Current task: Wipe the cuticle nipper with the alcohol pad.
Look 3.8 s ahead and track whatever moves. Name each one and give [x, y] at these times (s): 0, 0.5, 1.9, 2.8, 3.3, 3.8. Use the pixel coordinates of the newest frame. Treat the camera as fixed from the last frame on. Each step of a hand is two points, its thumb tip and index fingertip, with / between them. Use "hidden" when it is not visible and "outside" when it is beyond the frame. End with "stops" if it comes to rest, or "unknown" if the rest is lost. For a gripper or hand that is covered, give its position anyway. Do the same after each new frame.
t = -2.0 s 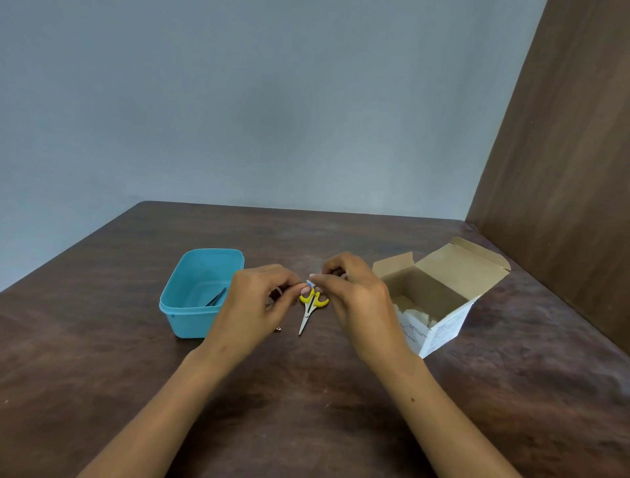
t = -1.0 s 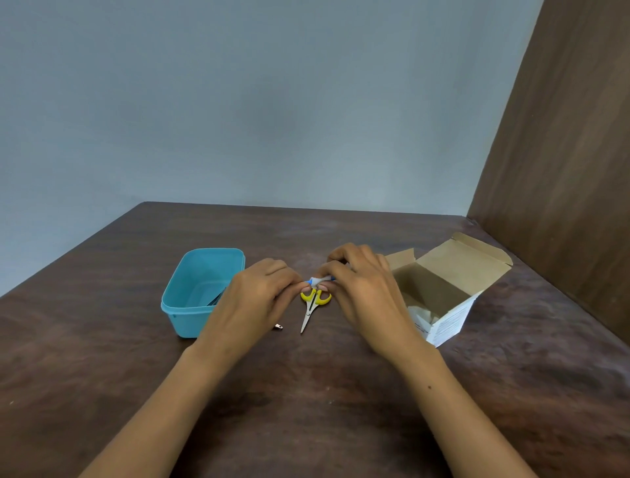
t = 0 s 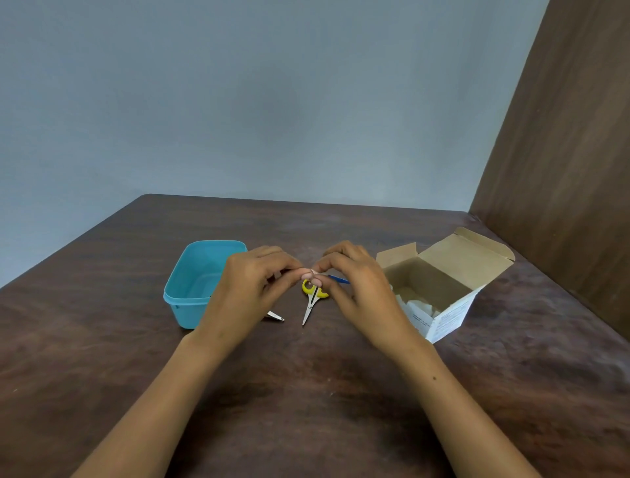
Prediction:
blue-handled cuticle tool: [332, 278] [333, 285] [333, 267] [335, 252] [333, 253] [337, 257]
white alcohol pad: [315, 273] [322, 282] [357, 240] [379, 231] [368, 234] [371, 236]
left hand: [312, 272]/[303, 273] [310, 272]/[306, 273] [318, 286]/[322, 287] [313, 274]/[318, 277] [313, 272]/[315, 276] [314, 278]/[317, 275]
right hand: [310, 273]/[313, 274] [318, 283]/[321, 279] [357, 241]/[356, 238] [379, 231]/[375, 232] [369, 236]/[366, 230] [368, 236]/[363, 235]

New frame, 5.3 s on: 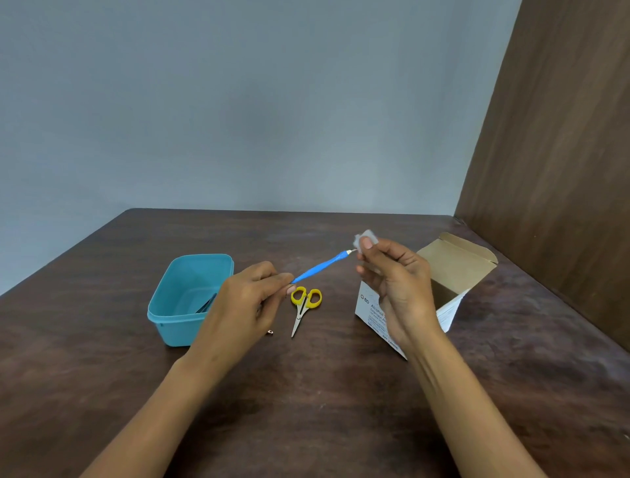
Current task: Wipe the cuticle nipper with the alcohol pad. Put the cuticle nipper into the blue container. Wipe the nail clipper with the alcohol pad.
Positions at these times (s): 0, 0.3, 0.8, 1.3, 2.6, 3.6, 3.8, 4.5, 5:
blue-handled cuticle tool: [319, 267] [318, 262] [318, 266] [317, 263] [206, 273] [216, 308] stops
white alcohol pad: [365, 241] [361, 243] [351, 252] [358, 246] [301, 283] [302, 285] [310, 282] stops
silver nail clipper: [269, 332] [269, 332] [269, 332] [269, 332] [269, 332] [269, 332] [269, 332] [286, 326] [296, 322]
left hand: [292, 281]/[297, 279] [293, 280]/[297, 282] [290, 284]/[297, 282] [291, 282]/[295, 281] [182, 277]/[182, 293] [237, 318]/[214, 315] [265, 313]/[263, 299] [262, 323]/[281, 321] [279, 315]/[310, 310]
right hand: [362, 242]/[360, 241] [359, 245]/[363, 239] [351, 256]/[345, 248] [356, 250]/[351, 239] [306, 283]/[303, 280] [307, 283]/[305, 282] [314, 280]/[312, 279] [311, 286]/[314, 287] [311, 283]/[316, 283]

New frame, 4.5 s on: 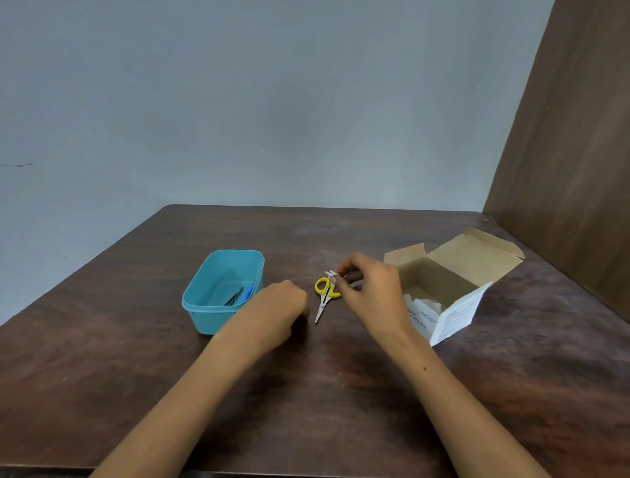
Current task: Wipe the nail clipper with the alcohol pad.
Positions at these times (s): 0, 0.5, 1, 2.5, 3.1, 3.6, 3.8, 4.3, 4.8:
white alcohol pad: [332, 276] [333, 273] [349, 261] [331, 276] [344, 268] [333, 254] [340, 249] [342, 252] [339, 259]
silver nail clipper: [307, 311] [320, 309] [338, 297] [333, 291] [348, 280] [333, 264] [339, 267] [340, 271] [335, 272]
left hand: [287, 309]/[305, 309] [304, 302]/[332, 299] [335, 283]/[337, 267] [325, 273]/[329, 257] [347, 287]/[348, 274] [335, 270]/[338, 262] [339, 276]/[342, 263] [338, 277]/[343, 270] [335, 275]/[340, 269]
right hand: [334, 275]/[337, 276] [334, 273]/[339, 272] [348, 266]/[357, 266] [323, 277]/[336, 278] [345, 253]/[346, 262] [339, 261]/[340, 256] [347, 259]/[344, 253] [349, 260]/[344, 256] [346, 266]/[341, 261]

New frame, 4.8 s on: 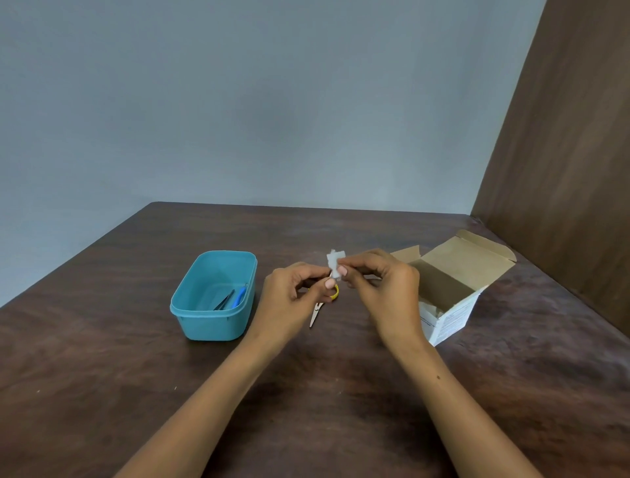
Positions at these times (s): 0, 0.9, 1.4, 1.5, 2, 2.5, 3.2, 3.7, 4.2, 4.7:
white alcohol pad: [336, 261] [326, 268] [327, 268] [328, 268] [327, 262] [341, 255] [325, 266] [330, 272] [329, 268] [330, 292]
silver nail clipper: [332, 275] [330, 263] [332, 261] [334, 262] [332, 260] [341, 275] [335, 289] [330, 283] [331, 281] [324, 276]
left hand: [331, 278]/[336, 272] [329, 276]/[326, 272] [334, 275]/[332, 272] [331, 278]/[332, 275] [326, 275]/[333, 269] [338, 285]/[342, 276] [333, 281]/[346, 279] [332, 280]/[345, 281] [331, 279]/[345, 277] [321, 273]/[334, 272]
right hand: [342, 268]/[338, 263] [333, 277]/[330, 270] [334, 278]/[331, 271] [336, 275]/[333, 270] [334, 271]/[332, 265] [348, 261]/[346, 255] [333, 269]/[329, 264] [335, 277]/[333, 271] [335, 273]/[331, 270] [333, 284]/[326, 283]

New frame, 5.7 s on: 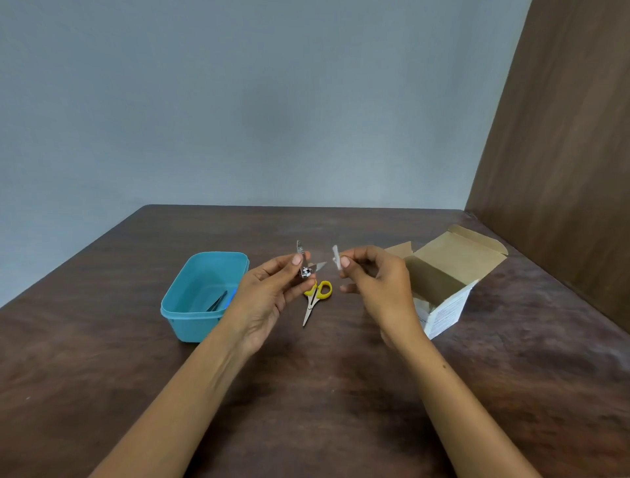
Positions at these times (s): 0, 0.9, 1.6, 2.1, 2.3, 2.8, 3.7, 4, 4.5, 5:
white alcohol pad: [337, 257] [316, 267] [317, 259] [310, 280] [320, 264] [316, 267] [318, 273] [319, 260] [313, 261] [316, 271]
silver nail clipper: [303, 262] [313, 272] [319, 280] [303, 262] [300, 263] [304, 265] [305, 269] [306, 263] [299, 261] [305, 269]
left hand: [301, 259]/[311, 257] [312, 269]/[322, 268] [319, 271]/[331, 268] [302, 264]/[311, 260] [299, 259]/[309, 251] [308, 265]/[309, 262] [305, 266]/[308, 265] [302, 263]/[309, 259] [298, 262]/[301, 255] [305, 269]/[309, 261]
right hand: [344, 260]/[341, 258] [322, 269]/[316, 266] [324, 266]/[320, 259] [317, 280]/[312, 278] [327, 266]/[324, 262] [313, 278]/[316, 269] [331, 269]/[322, 271] [327, 266]/[320, 259] [323, 266]/[315, 262] [324, 273]/[318, 270]

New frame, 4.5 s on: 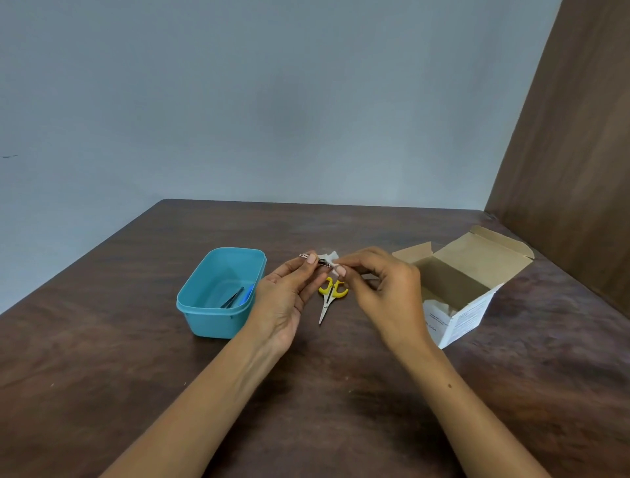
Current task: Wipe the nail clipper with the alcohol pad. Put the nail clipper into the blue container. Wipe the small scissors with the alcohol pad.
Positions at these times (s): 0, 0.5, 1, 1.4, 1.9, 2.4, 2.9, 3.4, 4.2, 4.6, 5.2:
white alcohol pad: [332, 259] [334, 269] [333, 278] [331, 277] [338, 268] [341, 272] [329, 266] [302, 278] [346, 255] [346, 268] [347, 278]
silver nail clipper: [318, 259] [324, 267] [323, 270] [322, 270] [319, 264] [320, 258] [291, 252] [237, 263] [236, 301] stops
left hand: [316, 260]/[320, 253] [323, 267]/[328, 259] [325, 270]/[329, 262] [321, 270]/[325, 263] [316, 266]/[319, 261] [317, 256]/[318, 249] [292, 243]/[292, 239] [244, 258]/[238, 248] [307, 261]/[310, 256] [342, 306]/[329, 298] [326, 293]/[328, 289]
right hand: [342, 265]/[335, 261] [343, 272]/[336, 269] [342, 277]/[335, 275] [340, 278]/[333, 277] [342, 272]/[339, 270] [344, 274]/[341, 276] [333, 269]/[331, 271] [309, 279]/[304, 280] [353, 257]/[349, 257] [350, 269]/[346, 270] [351, 281]/[347, 282]

